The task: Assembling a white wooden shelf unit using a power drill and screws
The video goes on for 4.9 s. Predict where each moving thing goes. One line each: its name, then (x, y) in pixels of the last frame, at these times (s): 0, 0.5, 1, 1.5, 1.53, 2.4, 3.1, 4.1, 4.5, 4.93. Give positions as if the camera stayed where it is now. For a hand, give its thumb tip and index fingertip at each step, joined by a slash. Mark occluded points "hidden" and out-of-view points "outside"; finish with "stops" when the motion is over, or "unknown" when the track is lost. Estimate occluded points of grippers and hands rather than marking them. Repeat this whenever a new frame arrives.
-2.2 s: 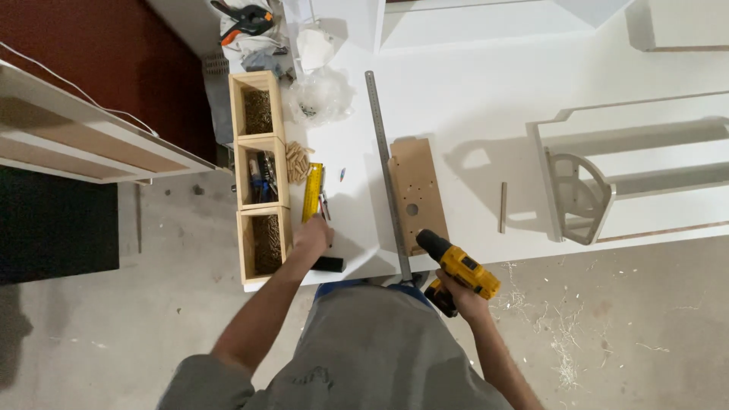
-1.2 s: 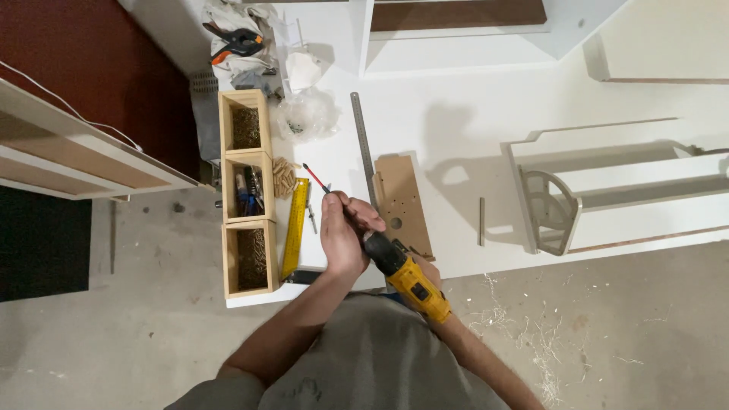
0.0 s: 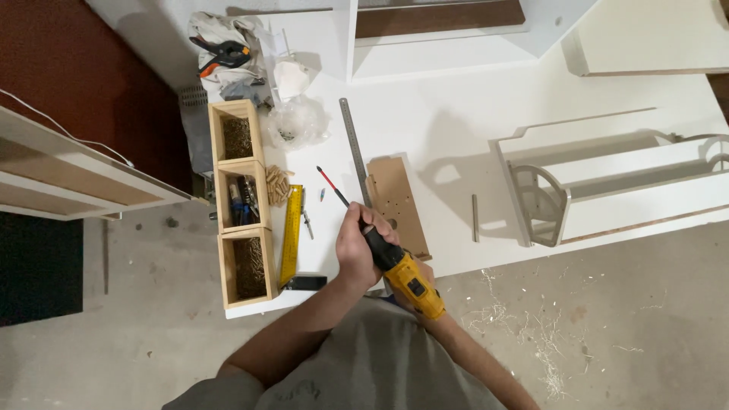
yellow cordless drill: (406, 277) (413, 261) (414, 271) (470, 262) (473, 263) (463, 311) (518, 331) (568, 334) (581, 351) (623, 351)
long red and black screwdriver bit: (334, 188) (355, 185) (346, 207) (440, 187) (443, 188) (448, 228) (505, 242) (521, 267) (527, 278) (561, 283)
small metal screw: hidden hidden hidden hidden hidden hidden hidden (477, 244) (497, 259) (517, 268)
left hand: (352, 205)/(370, 219) (380, 236)/(371, 197) (392, 237)/(383, 238) (263, 140)/(258, 136) (247, 138)/(244, 133) (229, 152)/(222, 155) (407, 196)/(407, 190) (475, 245)/(472, 239) (496, 258)/(496, 254) (521, 261)/(516, 267)
right hand: (393, 270)/(400, 264) (404, 269)/(411, 258) (407, 281)/(409, 267) (447, 255)/(456, 260) (450, 257)/(457, 264) (445, 304)/(448, 309) (499, 307)/(495, 317) (555, 336)/(556, 330) (558, 353)/(564, 355) (597, 353)/(605, 355)

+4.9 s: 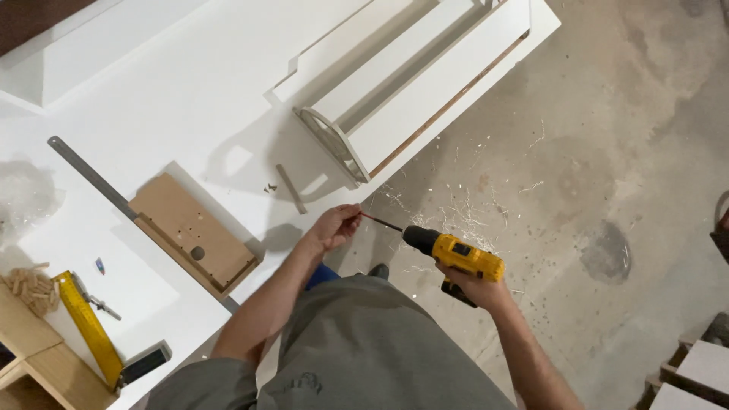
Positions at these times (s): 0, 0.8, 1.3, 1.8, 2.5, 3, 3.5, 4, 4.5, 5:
yellow cordless drill: (457, 256) (424, 202) (417, 195) (413, 190) (413, 193) (413, 191) (417, 194) (446, 257) (439, 255) (445, 252)
long red and black screwdriver bit: (382, 222) (377, 188) (372, 186) (372, 186) (369, 185) (370, 182) (373, 184) (389, 219) (375, 219) (377, 217)
small metal screw: (360, 213) (371, 187) (367, 186) (370, 188) hidden hidden hidden hidden hidden hidden
left hand: (360, 205)/(360, 212) (365, 192)/(367, 188) (365, 191)/(367, 187) (366, 191)/(369, 187) (363, 181)/(356, 181) (358, 181)/(354, 183) (360, 181)/(356, 179) (317, 188)/(317, 182) (272, 187)/(267, 187) (263, 200)/(249, 195)
right hand: (436, 272)/(446, 267) (418, 226)/(432, 225) (414, 223)/(428, 220) (411, 212)/(430, 211) (412, 214)/(427, 209) (415, 210)/(427, 206) (419, 212)/(428, 202) (437, 267)/(439, 253) (431, 267)/(430, 252) (436, 265)/(436, 251)

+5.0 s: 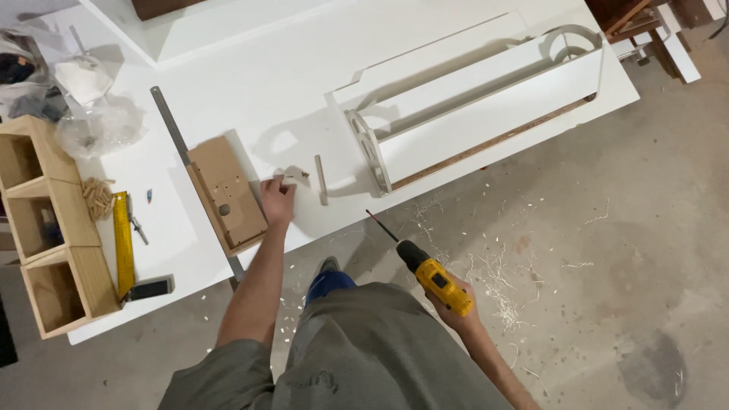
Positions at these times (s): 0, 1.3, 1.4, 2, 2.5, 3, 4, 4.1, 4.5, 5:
yellow cordless drill: (437, 280) (448, 284) (451, 286) (461, 288) (475, 276) (426, 214) (355, 61) stops
long red and black screwdriver bit: (383, 225) (380, 239) (382, 242) (386, 251) (386, 257) (348, 192) (328, 81) stops
small metal screw: hidden (359, 224) (359, 227) (362, 239) (354, 250) (331, 192) hidden hidden hidden hidden
left hand: (292, 185)/(283, 177) (354, 214)/(351, 216) (356, 219)/(352, 219) (362, 234)/(358, 233) (357, 257)/(353, 249) (333, 196)/(336, 193) (345, 106)/(353, 108) (345, 106)/(352, 109) (347, 110)/(355, 113) (348, 113)/(355, 115)
right hand: (425, 290)/(429, 277) (436, 294)/(439, 287) (438, 295)/(440, 288) (447, 300)/(448, 293) (458, 293)/(462, 296) (418, 239)/(424, 235) (347, 80)/(371, 87) stops

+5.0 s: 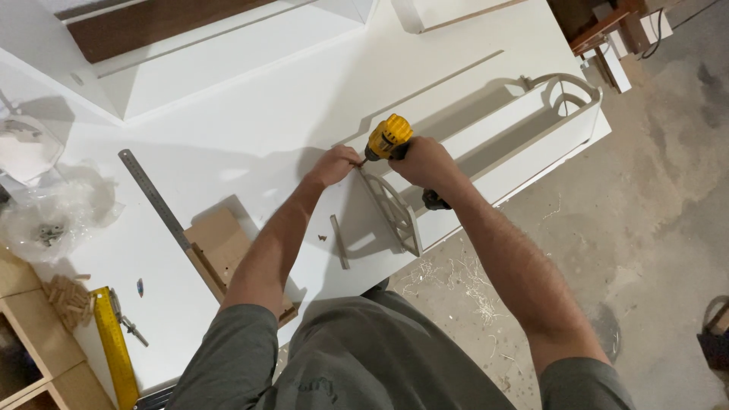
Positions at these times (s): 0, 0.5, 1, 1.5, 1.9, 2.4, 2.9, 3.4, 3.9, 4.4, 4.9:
yellow cordless drill: (391, 139) (393, 141) (396, 140) (397, 139) (389, 156) (450, 225) (547, 306) (664, 314) (719, 223) outside outside
long red and black screwdriver bit: (362, 163) (364, 162) (365, 162) (364, 161) (367, 171) (373, 187) (472, 261) (590, 269) (636, 198) (680, 149) (710, 142)
small metal screw: hidden hidden hidden hidden hidden hidden (332, 230) (589, 257) (639, 183) (618, 166) (614, 162)
left hand: (354, 165)/(361, 165) (356, 163)/(361, 165) (396, 157)/(404, 124) (396, 155)/(403, 121) (378, 169)/(376, 134) (324, 246)/(321, 234) (337, 231)/(333, 228) (590, 260)/(587, 257) (641, 185)/(639, 182) (620, 166)/(614, 166) (621, 166)/(607, 160)
right hand: (388, 162)/(407, 163) (393, 161)/(407, 165) (392, 162)/(407, 171) (393, 160)/(408, 164) (392, 174)/(409, 177) (435, 248)/(445, 233) (536, 318)/(532, 307) (649, 319)/(651, 314) (709, 232)/(709, 232) outside outside

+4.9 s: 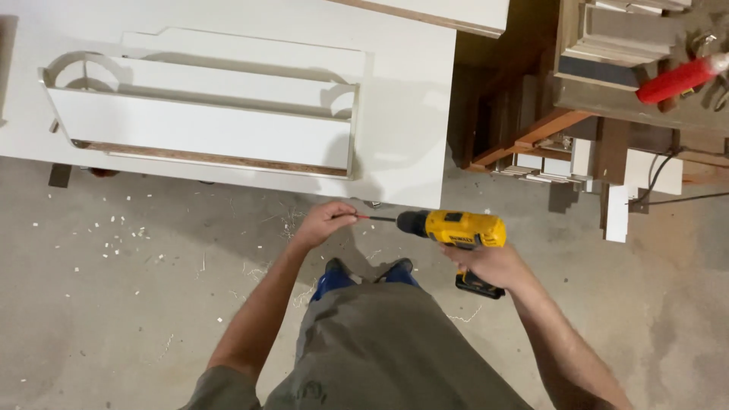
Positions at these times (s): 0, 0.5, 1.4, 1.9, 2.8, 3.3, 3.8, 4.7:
yellow cordless drill: (457, 231) (367, 192) (359, 182) (356, 187) (356, 191) (383, 248) (301, 209) (232, 167)
long red and black screwdriver bit: (377, 218) (337, 185) (331, 183) (327, 185) (328, 182) (323, 225) (225, 199) (159, 108)
left hand: (353, 220)/(354, 210) (347, 195)/(352, 179) (347, 194)/(351, 179) (331, 181)/(333, 175) (329, 181)/(333, 174) (301, 192)/(305, 179) (63, 130)/(68, 132) (16, 67)/(13, 64)
right hand: (444, 249)/(454, 263) (367, 210)/(382, 204) (360, 201)/(377, 197) (357, 201)/(373, 202) (355, 203)/(369, 201) (380, 261)/(383, 247) (292, 224)/(295, 218) (213, 167)/(229, 169)

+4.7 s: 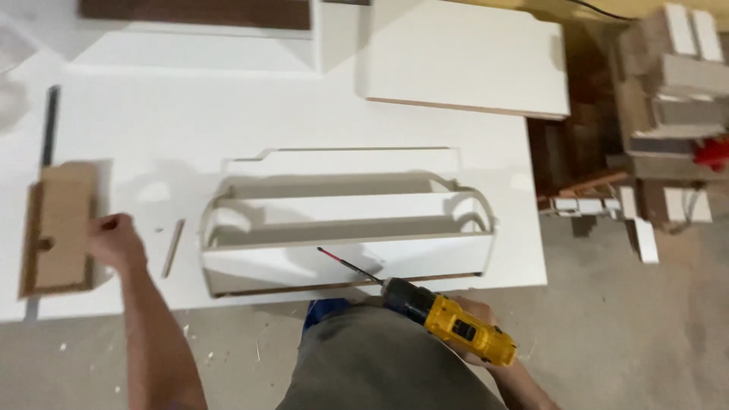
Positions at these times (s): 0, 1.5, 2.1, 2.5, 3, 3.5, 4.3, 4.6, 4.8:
yellow cordless drill: (453, 322) (612, 206) (602, 191) (547, 155) (501, 142) (506, 139) (504, 141) (506, 144) (510, 147)
long red and black screwdriver bit: (350, 265) (516, 175) (518, 163) (504, 157) hidden hidden hidden hidden hidden
left hand: (128, 217)/(125, 215) (487, 160)/(481, 163) (487, 161)/(488, 156) (455, 178)/(454, 174) (450, 181)/(439, 173) (450, 180)/(445, 175) (448, 180)/(445, 175) (446, 183)/(442, 178) (445, 186)/(441, 180)
right hand: (439, 327)/(441, 320) (599, 214)/(610, 216) (573, 206)/(582, 210) (547, 170)/(556, 176) (514, 155)/(518, 156) (519, 152)/(523, 156) (516, 152)/(521, 156) (518, 157)/(522, 162) (522, 158)/(525, 164)

